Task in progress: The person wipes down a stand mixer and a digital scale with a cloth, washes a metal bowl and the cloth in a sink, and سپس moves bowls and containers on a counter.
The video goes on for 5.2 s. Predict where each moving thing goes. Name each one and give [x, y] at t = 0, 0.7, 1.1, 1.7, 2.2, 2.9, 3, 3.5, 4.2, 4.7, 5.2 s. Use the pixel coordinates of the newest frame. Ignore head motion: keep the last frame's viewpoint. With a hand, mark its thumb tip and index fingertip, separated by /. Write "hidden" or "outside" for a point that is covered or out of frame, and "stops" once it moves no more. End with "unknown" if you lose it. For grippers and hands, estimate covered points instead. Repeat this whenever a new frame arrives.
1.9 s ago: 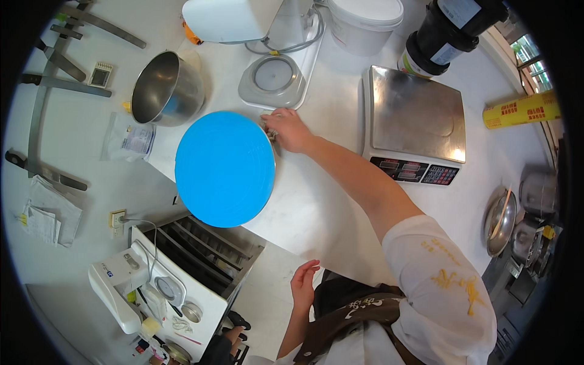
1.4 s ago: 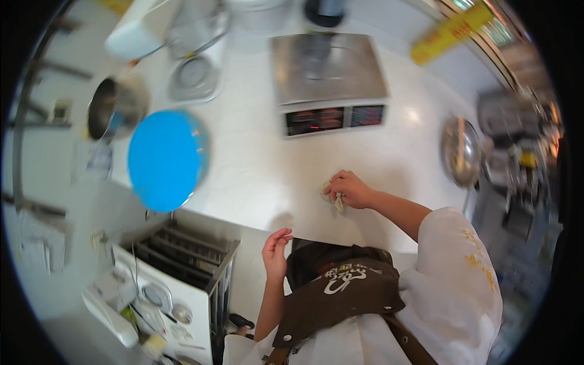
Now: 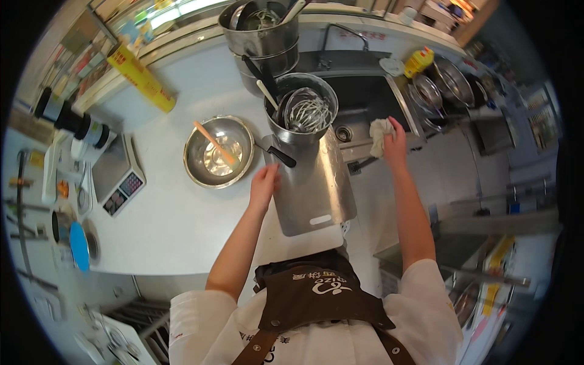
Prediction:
off-white cleaning cloth: [379, 136] [386, 168] [380, 169] [288, 173] [355, 161] outside [332, 4] [335, 37] [351, 161] [381, 157] [369, 156]
steel pot holding whisk and utensils: [301, 109] [237, 137] [196, 147] [211, 138] [212, 136] [236, 125] [236, 124] [245, 119] stops
wide steel bowl with orange spatula: [219, 151] [219, 151] [219, 151] [219, 151] [219, 151] [241, 142] [240, 142] [248, 143] stops
long black-handled knife: [276, 153] [276, 153] [276, 153] [265, 149] [332, 134] [285, 11] [277, 13] [341, 65] [296, 114] [296, 114] [344, 137]
left hand: [277, 166]/[281, 168] [203, 173]/[208, 174] [181, 174]/[184, 178] [201, 169]/[204, 173] [204, 166]/[207, 172] [230, 151]/[234, 162] [234, 148]/[239, 161] [294, 130]/[283, 127] [314, 186]/[300, 184] [344, 109]/[339, 98] [370, 155]/[365, 150]
right hand: [390, 136]/[391, 120] [391, 164]/[384, 155] [385, 163]/[379, 160] [279, 167]/[284, 161] [346, 149]/[347, 142] outside outside [335, 11]/[328, 4] [342, 148]/[334, 131] [376, 143]/[370, 136] [365, 148]/[366, 143]

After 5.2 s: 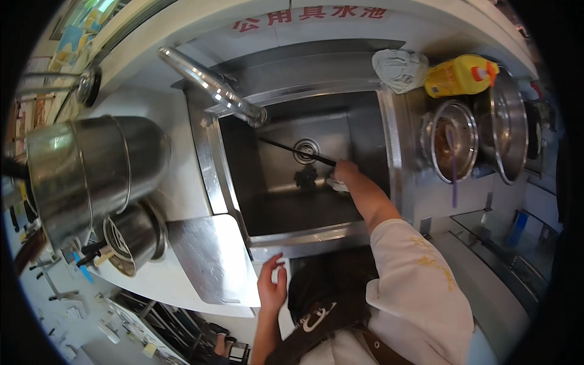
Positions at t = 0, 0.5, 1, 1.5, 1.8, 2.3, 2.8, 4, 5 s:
off-white cleaning cloth: [338, 184] [343, 171] [407, 211] hidden hidden [255, 130] [286, 136] [275, 140] [242, 137]
long black-handled knife: [306, 154] [300, 145] [252, 134] hidden [37, 97] hidden hidden hidden hidden
left hand: [282, 268]/[280, 255] [283, 273]/[279, 263] [258, 279]/[251, 268] [222, 292]/[213, 283] [217, 297]/[208, 288] [248, 283]/[240, 272] [284, 161]/[278, 149] [256, 120]/[250, 109] [187, 144]/[184, 135]
right hand: [333, 174]/[339, 162] [330, 165]/[330, 165] [407, 185]/[378, 161] unknown

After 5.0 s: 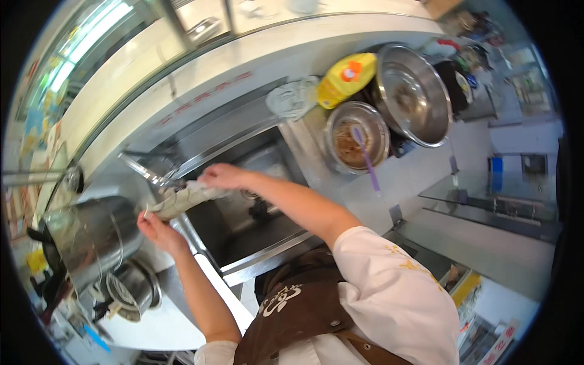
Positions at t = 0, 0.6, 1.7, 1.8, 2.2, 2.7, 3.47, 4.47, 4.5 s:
off-white cleaning cloth: [185, 198] [212, 184] [206, 191] [214, 183] [213, 177] [184, 205] [213, 191] [228, 179] [227, 182]
left hand: [151, 212]/[147, 206] [203, 179]/[208, 173] [170, 197]/[180, 197] [184, 187]/[194, 186] [201, 185]/[204, 185] [137, 228]/[140, 222] [194, 187]/[186, 181] [208, 203]/[202, 177] [211, 207]/[211, 182]
right hand: [202, 183]/[207, 182] [203, 178]/[200, 179] [225, 155]/[221, 157] [217, 157]/[214, 154] [210, 199]/[205, 185] [235, 176]/[232, 167] [222, 196]/[218, 187] [232, 188]/[223, 187] [233, 193]/[224, 192]

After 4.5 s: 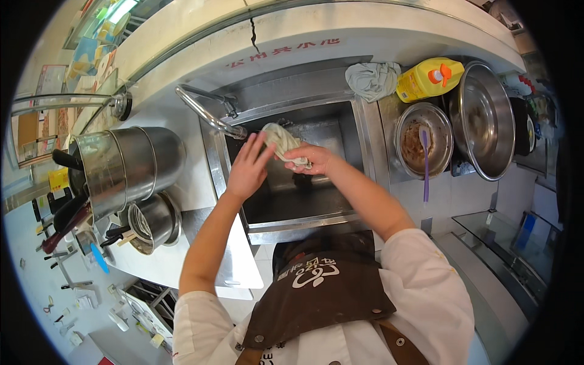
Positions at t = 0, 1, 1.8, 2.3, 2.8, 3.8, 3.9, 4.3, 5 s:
off-white cleaning cloth: [284, 142] [288, 176] [270, 197] [266, 222] [283, 238] [258, 228] [274, 220] [265, 246] [246, 347]
small steel bowl with brown residue and purple spatula: [424, 141] [424, 141] [424, 141] [393, 148] [234, 222] [200, 250] stops
left hand: [261, 162]/[268, 138] [289, 181]/[287, 181] [280, 210]/[277, 196] [280, 239]/[274, 223] [289, 251]/[278, 242] [269, 244]/[252, 225] [286, 241]/[263, 216] [253, 254]/[251, 239] [241, 364]/[237, 361]
right hand: [287, 155]/[278, 152] [279, 164]/[274, 163] [408, 161]/[402, 161] [401, 175]/[402, 172] [278, 212]/[278, 209] [255, 219]/[252, 216] [272, 209]/[267, 205] [256, 241]/[249, 232] [242, 332]/[249, 333]

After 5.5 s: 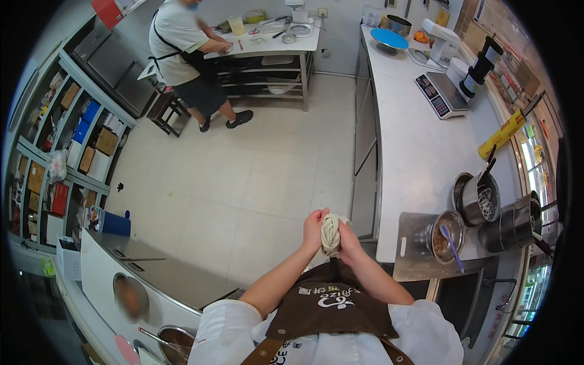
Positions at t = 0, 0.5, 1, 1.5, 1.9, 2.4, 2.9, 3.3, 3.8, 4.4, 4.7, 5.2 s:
off-white cleaning cloth: [331, 234] [413, 186] [418, 158] [441, 168] [403, 106] [384, 191] [384, 119] [374, 64] [328, 106] [205, 191] [190, 213] [159, 220]
left hand: [326, 211]/[330, 217] [315, 188]/[315, 192] [318, 160]/[317, 167] [311, 148]/[310, 155] [310, 155]/[310, 163] [330, 153]/[332, 159] [294, 139]/[297, 144] [292, 124]/[295, 128] [282, 123]/[285, 126] [193, 202]/[195, 198] [175, 219]/[181, 209] [149, 236]/[159, 225]
right hand: [340, 220]/[330, 222] [406, 194]/[420, 188] [409, 151]/[416, 148] [431, 174]/[439, 168] [391, 109]/[396, 103] [373, 208]/[380, 190] [380, 132]/[382, 116] [374, 74]/[372, 62] [324, 104]/[328, 107] [208, 175]/[203, 178] [184, 194]/[192, 209] [147, 228]/[160, 233]

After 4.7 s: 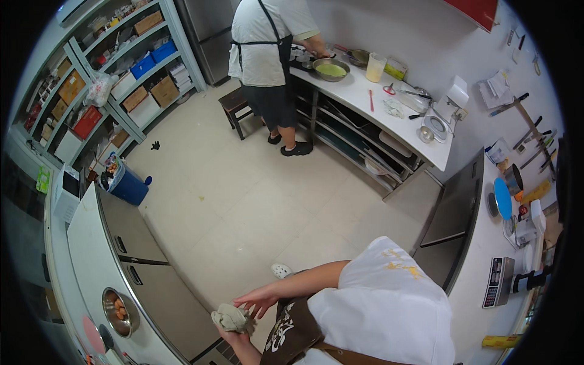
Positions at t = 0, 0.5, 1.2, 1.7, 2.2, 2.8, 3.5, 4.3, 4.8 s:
off-white cleaning cloth: [231, 318] [190, 301] [177, 353] hidden hidden hidden hidden hidden hidden
left hand: [212, 316]/[221, 307] [173, 314]/[186, 299] [163, 359]/[166, 353] [155, 305]/[152, 305] [207, 281]/[207, 281] [265, 203]/[265, 208] [375, 86]/[373, 87] [368, 72]/[368, 75] [360, 62]/[358, 63]
right hand: [234, 301]/[234, 310] [174, 308]/[188, 317] [215, 283]/[214, 279] [273, 265]/[275, 261] [319, 282]/[323, 278] [378, 237]/[378, 235] [415, 202]/[413, 202] [414, 170]/[412, 172] [407, 179]/[405, 182]

